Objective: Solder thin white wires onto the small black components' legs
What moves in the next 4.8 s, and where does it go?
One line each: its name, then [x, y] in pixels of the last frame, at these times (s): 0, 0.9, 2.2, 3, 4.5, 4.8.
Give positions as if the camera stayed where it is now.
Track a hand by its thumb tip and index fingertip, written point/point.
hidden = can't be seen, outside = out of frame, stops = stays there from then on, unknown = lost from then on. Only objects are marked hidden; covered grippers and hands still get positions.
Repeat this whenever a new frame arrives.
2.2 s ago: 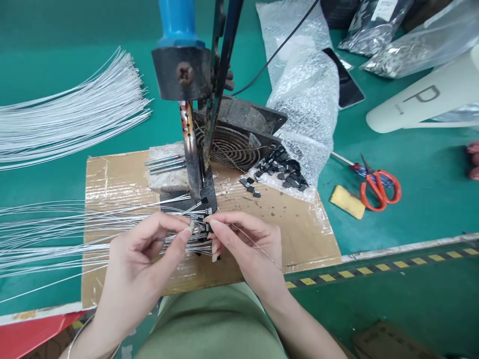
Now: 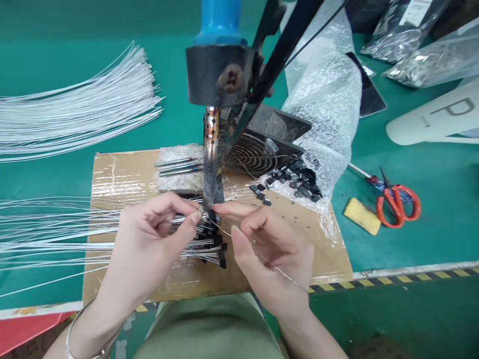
pair of thin white wires: [96, 246] [93, 246] [89, 248] stops

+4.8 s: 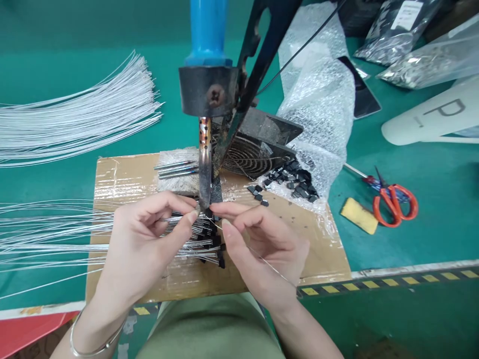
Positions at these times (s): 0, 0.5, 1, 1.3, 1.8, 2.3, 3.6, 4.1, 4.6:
thin silver solder wire: [257, 256] [255, 258] [253, 259] [253, 259] [253, 259] [252, 261] [306, 259] [294, 269] [306, 248]
bunch of small black components: hidden hidden hidden hidden hidden [275, 182] [266, 204] [263, 218] [265, 219]
right hand: [221, 224]/[231, 242] [221, 225]/[226, 241] [219, 227]/[224, 241] [219, 227]/[223, 240] [219, 226]/[221, 238] [218, 228]/[220, 238] [275, 216]/[277, 229] [257, 224]/[258, 236] [287, 221]/[286, 231]

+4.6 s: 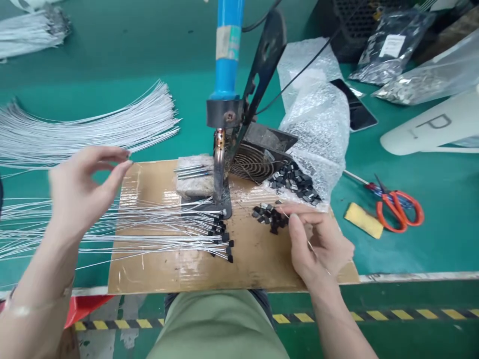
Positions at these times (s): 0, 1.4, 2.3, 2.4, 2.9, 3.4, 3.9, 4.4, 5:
thin silver solder wire: [308, 243] [320, 243] [254, 276] [254, 276] [261, 273] [256, 267] [271, 251] [255, 265] [260, 247]
pair of thin white wires: hidden [116, 144] [120, 248] [120, 249] [123, 246] [130, 249] [135, 234] stops
right hand: [290, 219]/[290, 228] [298, 209]/[296, 219] [210, 256]/[214, 266] [211, 254]/[216, 266] [220, 252]/[226, 268] [222, 251]/[221, 262] [260, 224]/[230, 239] [223, 241]/[228, 262] [227, 231]/[217, 232]

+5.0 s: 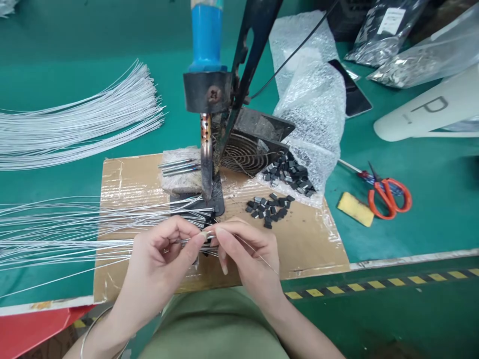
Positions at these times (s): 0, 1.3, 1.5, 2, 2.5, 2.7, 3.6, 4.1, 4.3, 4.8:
thin silver solder wire: [254, 249] [258, 244] [259, 241] [253, 246] [254, 244] [254, 242] [251, 241] [252, 240] [255, 239] [257, 239]
left hand: [204, 235]/[202, 248] [199, 232]/[201, 241] [198, 232]/[200, 239] [203, 229]/[205, 241] [204, 227]/[206, 239] [203, 229]/[204, 239] [198, 230]/[201, 235] [199, 233]/[200, 238] stops

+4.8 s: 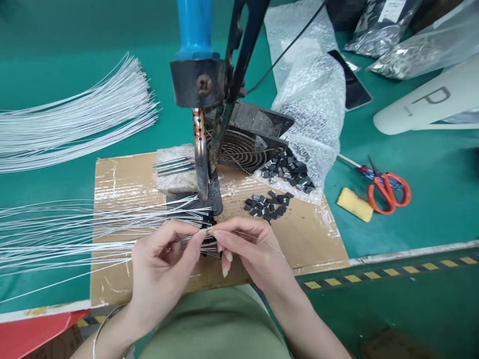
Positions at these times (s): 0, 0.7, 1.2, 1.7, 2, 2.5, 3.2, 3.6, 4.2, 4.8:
thin silver solder wire: [256, 239] [256, 245] [275, 246] [301, 258] [302, 258] [293, 244] [268, 250] [267, 252] [264, 252] [258, 243]
small black component: hidden hidden hidden [258, 217] [262, 218] [248, 226] [214, 230] [213, 231] [212, 231] [207, 216]
left hand: [198, 235]/[200, 242] [200, 233]/[201, 238] [203, 230]/[204, 234] [198, 231]/[201, 232] [198, 230]/[200, 231] [201, 232]/[204, 235] [210, 234]/[212, 240] [207, 233]/[210, 243] [207, 232]/[209, 242] [204, 218]/[203, 226]
right hand: [216, 234]/[211, 235] [219, 232]/[216, 236] [243, 225]/[237, 221] [260, 218]/[255, 214] [263, 217]/[257, 214] [248, 222]/[248, 225] [218, 227]/[217, 226] [217, 229]/[216, 228] [217, 229]/[216, 227] [249, 223]/[246, 236]

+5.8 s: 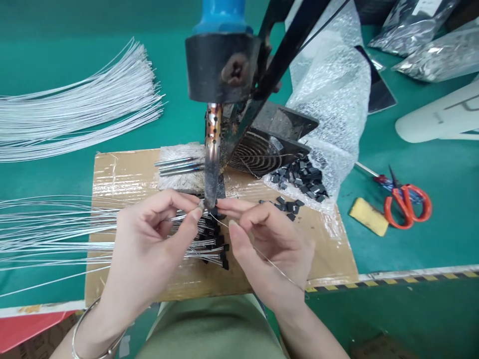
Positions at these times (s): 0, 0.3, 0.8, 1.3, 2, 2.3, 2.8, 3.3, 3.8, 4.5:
pair of thin white wires: [97, 246] [97, 246] [95, 247] [93, 248] [91, 249] [89, 249] [89, 250] stops
right hand: [228, 224]/[241, 239] [227, 224]/[241, 240] [226, 226]/[239, 240] [225, 226]/[236, 241] [225, 226]/[236, 241] [225, 227]/[236, 241] [223, 228]/[231, 242] [223, 226]/[232, 239] stops

